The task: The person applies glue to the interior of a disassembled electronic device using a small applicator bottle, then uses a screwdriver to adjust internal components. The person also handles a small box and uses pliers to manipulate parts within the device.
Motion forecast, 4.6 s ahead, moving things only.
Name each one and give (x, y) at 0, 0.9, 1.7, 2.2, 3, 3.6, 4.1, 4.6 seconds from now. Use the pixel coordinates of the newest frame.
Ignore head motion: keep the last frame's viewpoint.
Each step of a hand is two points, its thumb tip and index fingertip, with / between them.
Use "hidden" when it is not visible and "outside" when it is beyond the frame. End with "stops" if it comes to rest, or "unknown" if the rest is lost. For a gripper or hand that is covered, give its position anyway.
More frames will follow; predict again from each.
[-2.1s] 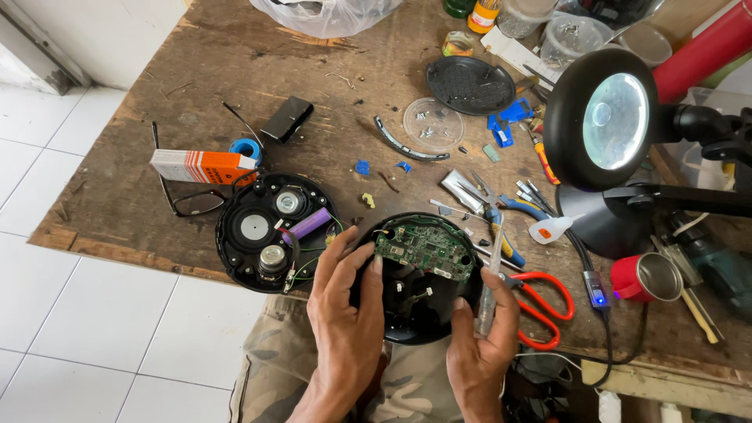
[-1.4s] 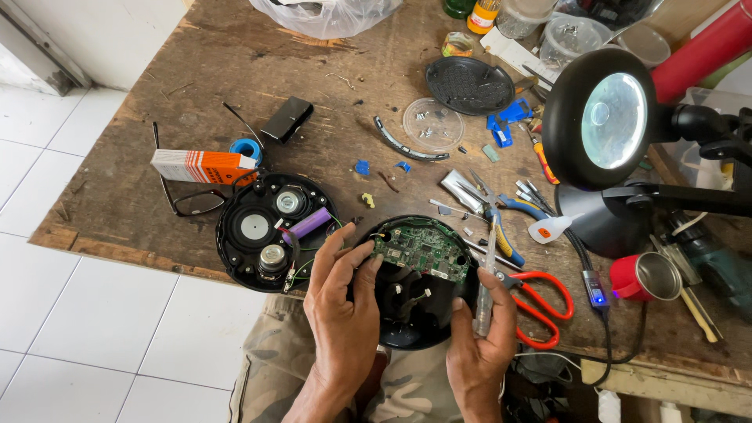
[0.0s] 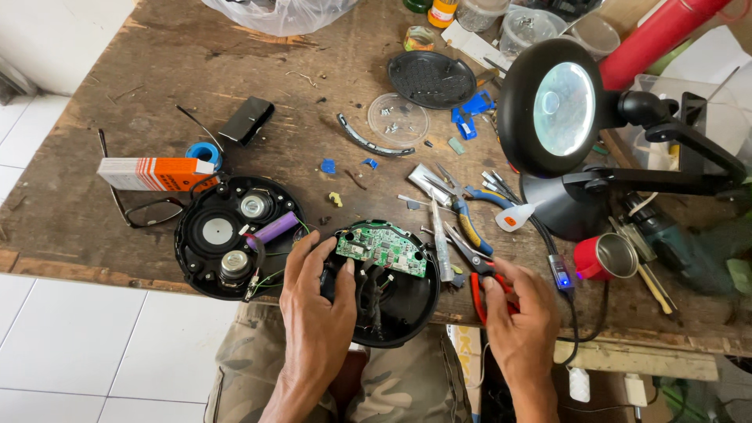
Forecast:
black speaker housing with green circuit board: (381, 283) (384, 282) (382, 282) (386, 281) (391, 271) (383, 273) stops
small white glue bottle: (513, 217) (513, 217) (513, 217) (513, 217) (515, 214) (422, 227) (191, 100) (299, 147)
red-handled scissors: (484, 275) (511, 283) stops
left hand: (346, 266)/(332, 242) (360, 298)/(335, 258) (362, 298)/(338, 258) (363, 300)/(338, 258) (376, 283)/(348, 241) (399, 259)/(407, 217) (205, 112)/(186, 109) (306, 158)/(306, 150)
right hand: (494, 280)/(495, 262) (538, 227)/(536, 209) (571, 228)/(564, 215) (546, 201)/(538, 194) (524, 210)/(530, 199) (406, 246)/(405, 245) (472, 264)/(472, 247) (430, 247)/(440, 200)

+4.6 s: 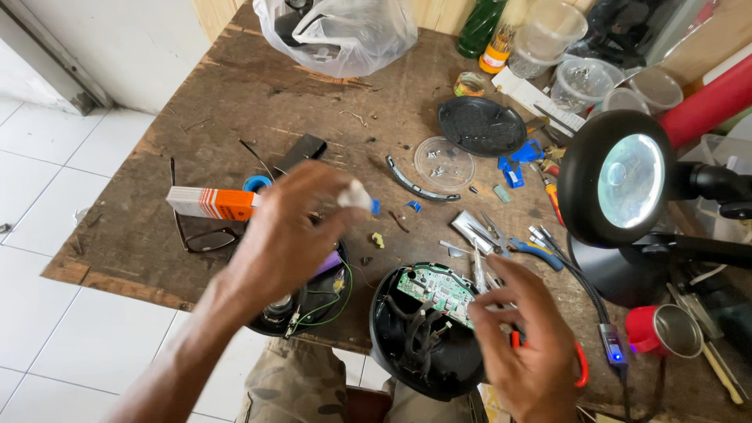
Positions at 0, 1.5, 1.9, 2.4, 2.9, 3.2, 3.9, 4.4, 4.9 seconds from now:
black speaker housing with green circuit board: (430, 329) (430, 329) (430, 329) (430, 329) (430, 329) (430, 329) (430, 329) (430, 329) (474, 329)
small white glue bottle: (354, 197) hidden (381, 269) (454, 229) (482, 262) (505, 290) (594, 396) hidden hidden
orange and white small box: (213, 203) (237, 205) (210, 174) (228, 239) (317, 322) (358, 325) (379, 337) (378, 366) (333, 351)
left hand: (361, 210)/(362, 203) (223, 228)/(243, 181) (216, 182)/(202, 181) (277, 255)/(229, 230) (345, 326)/(336, 305) (353, 343)/(363, 302) (353, 346)/(374, 299) (372, 359)/(381, 323) (341, 357)/(337, 312)
right hand: (477, 308)/(491, 261) (378, 298)/(369, 252) (377, 265)/(375, 261) (452, 205)/(446, 194) (452, 244)/(448, 245) (458, 243)/(443, 231) (512, 330)/(502, 322) (382, 376)/(387, 367) (440, 367)/(470, 385)

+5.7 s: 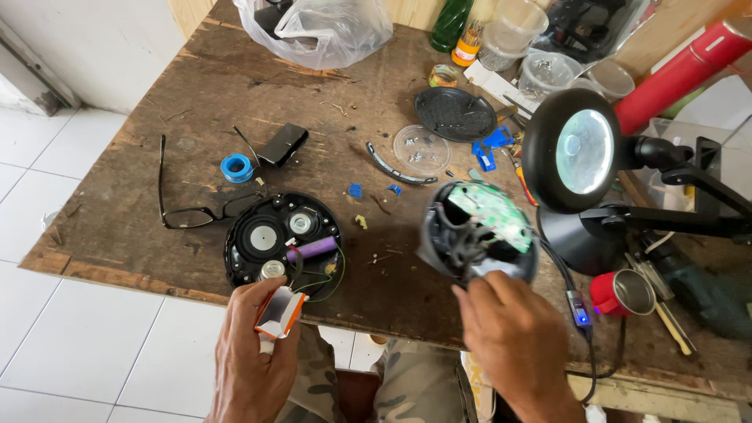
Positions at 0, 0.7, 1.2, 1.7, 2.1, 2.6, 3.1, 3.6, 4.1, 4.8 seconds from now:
black speaker housing with green circuit board: (479, 235) (395, 205) stops
small white glue bottle: hidden hidden hidden hidden (480, 340) (425, 349) hidden hidden hidden hidden
orange and white small box: (280, 313) (348, 341) (391, 330) (400, 324) (402, 328) (414, 350) (350, 287) (325, 146) (494, 289) (671, 292)
left hand: (293, 317)/(284, 281) (347, 360)/(345, 303) (382, 348)/(379, 305) (379, 340)/(384, 292) (391, 341)/(390, 293) (419, 360)/(415, 313) (362, 313)/(344, 261) (352, 168)/(322, 147) (473, 325)/(466, 264) (405, 327)/(396, 287)
right hand: (455, 285)/(480, 309) (463, 253)/(463, 255) (461, 248)/(470, 251) (434, 296)/(437, 301) (464, 283)/(438, 275) (437, 321)/(404, 281) (434, 344)/(435, 299) (439, 305)/(446, 278) (459, 309)/(449, 278) (581, 308)/(592, 291)

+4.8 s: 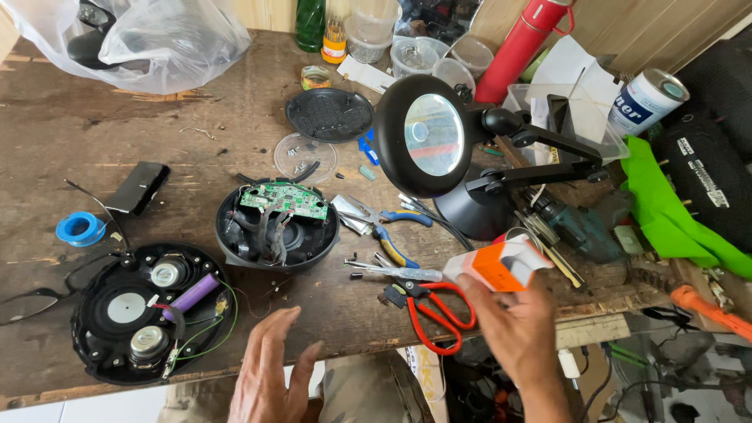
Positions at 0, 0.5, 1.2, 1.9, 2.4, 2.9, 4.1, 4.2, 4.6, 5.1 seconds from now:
black speaker housing with green circuit board: (277, 223) (277, 223) (277, 223) (280, 227) (279, 269) (284, 273) (287, 271) (288, 272) stops
black speaker half with purple battery: (150, 313) (150, 313) (150, 313) (102, 277) (109, 276) stops
orange and white small box: (498, 266) (605, 212) (580, 201) stops
red and yellow screwdriver: hidden hidden hidden hidden hidden hidden (408, 157) (408, 157) (411, 160) (349, 266)
left hand: (314, 351)/(295, 312) (308, 336)/(289, 302) (281, 338)/(255, 303) (177, 304)/(169, 283) (225, 319)/(199, 282) (241, 320)/(220, 285) (245, 319)/(226, 286) (245, 319)/(227, 286) (239, 319)/(213, 286) (294, 264)/(287, 230)
right hand: (467, 283)/(475, 264) (591, 219)/(601, 207) (617, 248)/(611, 233) (297, 280)/(301, 252) (312, 316)/(309, 287) (406, 308)/(407, 283) (414, 187)/(407, 172) (417, 178)/(409, 170) (433, 170)/(436, 179) (366, 291)/(361, 264)

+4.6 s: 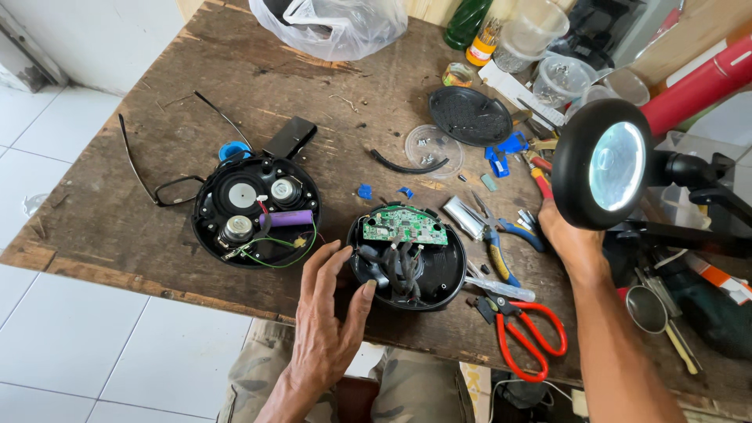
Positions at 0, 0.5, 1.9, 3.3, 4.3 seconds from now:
red and yellow screwdriver: (542, 182) (475, 272) (488, 276) stops
curved black plastic strip: (409, 168) (409, 168) (409, 168) (437, 167) (437, 165)
left hand: (367, 288)/(350, 249) (440, 253)/(436, 219) (413, 156)/(445, 139) (417, 155)/(436, 142) (412, 155)/(423, 146)
right hand: (559, 199)/(562, 209) (482, 301)/(481, 273) (480, 291)/(486, 268) stops

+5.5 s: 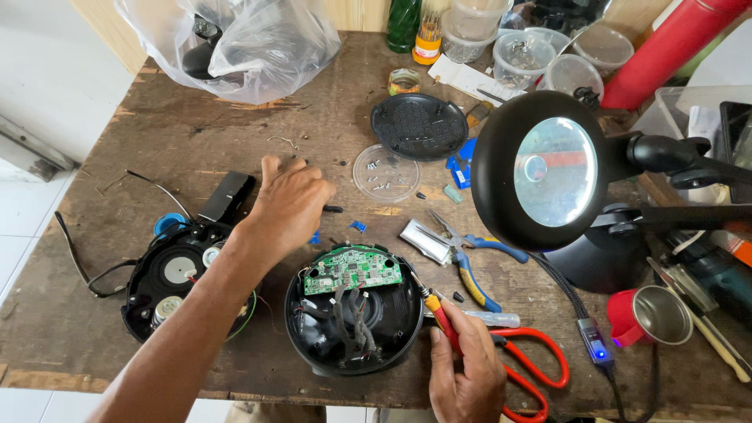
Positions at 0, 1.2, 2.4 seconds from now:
curved black plastic strip: (328, 208) (294, 176) (294, 176)
left hand: (298, 207)/(315, 215) (361, 184)/(374, 188) (353, 180)/(363, 182)

